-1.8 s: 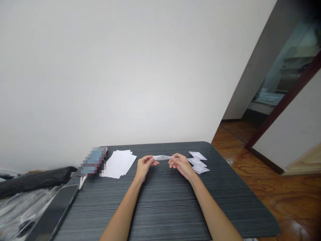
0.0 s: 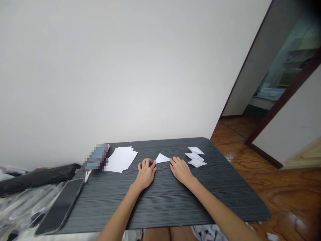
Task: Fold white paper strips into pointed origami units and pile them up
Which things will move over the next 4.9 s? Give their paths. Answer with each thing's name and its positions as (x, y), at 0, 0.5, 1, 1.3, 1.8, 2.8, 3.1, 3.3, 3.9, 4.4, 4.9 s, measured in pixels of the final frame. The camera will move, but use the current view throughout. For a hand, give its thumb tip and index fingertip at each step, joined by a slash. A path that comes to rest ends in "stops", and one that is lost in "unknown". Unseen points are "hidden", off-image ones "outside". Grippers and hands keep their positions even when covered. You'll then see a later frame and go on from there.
white folded paper boat: (162, 158) (166, 156) (162, 151) (163, 151) (161, 153) (161, 155) (165, 159) (164, 160) (161, 156) stops
left hand: (156, 168)/(157, 163) (164, 159)/(163, 159) (160, 156)/(161, 158) (162, 157)/(163, 158) (158, 151)/(159, 150) (158, 151)/(160, 148) (162, 154)/(164, 153) (162, 155)/(164, 154) (159, 152)/(159, 149) (161, 154)/(162, 160) (160, 154)/(161, 160)
right hand: (170, 164)/(169, 162) (172, 158)/(170, 156) (161, 153)/(159, 157) (163, 154)/(161, 157) (163, 153)/(161, 147) (165, 155)/(160, 151) (166, 157)/(161, 151) (166, 157)/(160, 152) (163, 156)/(165, 158) (167, 152)/(166, 153) (167, 154)/(165, 151)

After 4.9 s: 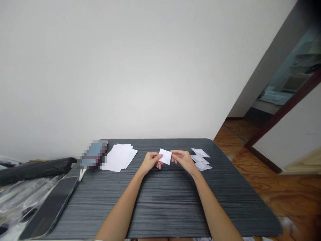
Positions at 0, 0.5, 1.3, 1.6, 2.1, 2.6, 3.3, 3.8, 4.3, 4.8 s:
white folded paper boat: (165, 157) (167, 158) (167, 159) (166, 160) (165, 158) (166, 163) (165, 164) (164, 158) (165, 160) (166, 162)
left hand: (163, 154)/(163, 161) (165, 156)/(165, 163) (164, 156)/(166, 160) (163, 155)/(166, 156) (162, 155)/(163, 149) (165, 158)/(167, 156) (166, 159)/(167, 156) (164, 157)/(161, 147) (164, 165)/(167, 164) (163, 163)/(166, 163)
right hand: (172, 155)/(168, 151) (173, 155)/(169, 153) (171, 154)/(168, 159) (169, 158)/(167, 160) (170, 160)/(165, 152) (169, 159)/(164, 157) (169, 157)/(167, 159) (170, 156)/(169, 155) (170, 164)/(167, 163) (169, 161)/(168, 162)

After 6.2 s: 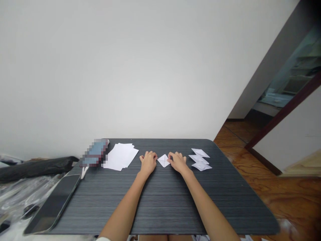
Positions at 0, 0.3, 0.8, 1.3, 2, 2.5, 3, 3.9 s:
left hand: (156, 157)/(158, 159) (163, 160)/(163, 157) (163, 158)/(164, 157) (161, 163)/(164, 165) (161, 160)/(163, 161) (159, 161)/(162, 156) (163, 164)/(166, 164) (163, 157)/(164, 157)

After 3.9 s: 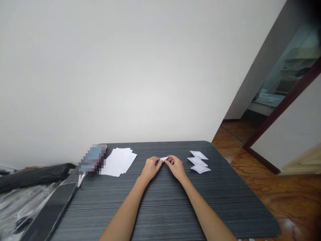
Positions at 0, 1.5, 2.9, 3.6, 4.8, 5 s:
right hand: (166, 161)/(166, 158) (164, 161)/(162, 162) (165, 159)/(164, 162) (163, 159)/(162, 163) (169, 156)/(167, 156) (170, 158)/(166, 159)

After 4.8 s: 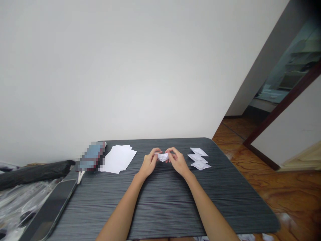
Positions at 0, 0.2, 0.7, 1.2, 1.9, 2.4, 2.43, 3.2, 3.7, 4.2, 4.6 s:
white folded paper boat: (162, 157) (164, 158) (163, 159) (163, 156) (162, 159) (164, 158) (164, 158) (162, 156) (171, 151) (177, 157) (184, 156)
left hand: (158, 155)/(162, 153) (163, 163)/(165, 157) (162, 162)/(165, 160) (161, 157)/(161, 150) (159, 156)/(161, 154) (158, 156)/(160, 149) (159, 156)/(159, 148) (155, 156)/(154, 147) (146, 154)/(149, 147) (135, 155)/(134, 148) (135, 155)/(133, 151)
right hand: (168, 153)/(166, 153) (170, 155)/(165, 156) (166, 163)/(164, 161) (167, 157)/(167, 152) (166, 156)/(163, 157) (168, 156)/(164, 157) (168, 156)/(164, 157) (169, 156)/(164, 154) (180, 151)/(176, 148) (178, 156)/(174, 152) (183, 153)/(179, 153)

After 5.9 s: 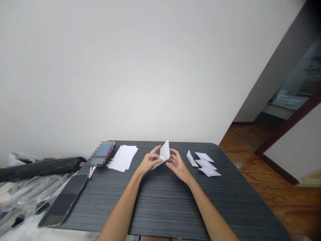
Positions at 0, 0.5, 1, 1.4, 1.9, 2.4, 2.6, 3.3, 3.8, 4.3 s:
white paper sheet: (162, 155) (161, 167) (168, 162) (167, 163) (167, 167) (168, 167) (168, 168) (169, 166) (164, 161) (164, 162)
left hand: (163, 160)/(163, 161) (163, 162)/(163, 163) (164, 158)/(162, 149) (168, 164)/(168, 157) (164, 156)/(165, 161) (166, 158)/(166, 164) (166, 158)/(165, 166) (164, 156)/(163, 164) (158, 153)/(158, 160) (157, 153)/(158, 160)
right hand: (168, 163)/(170, 150) (167, 169)/(167, 171) (176, 157)/(173, 157) (177, 156)/(175, 157) (173, 158)/(171, 159) (173, 158)/(172, 160) (173, 158)/(172, 160) (174, 157)/(173, 159) (167, 167)/(165, 167) unknown

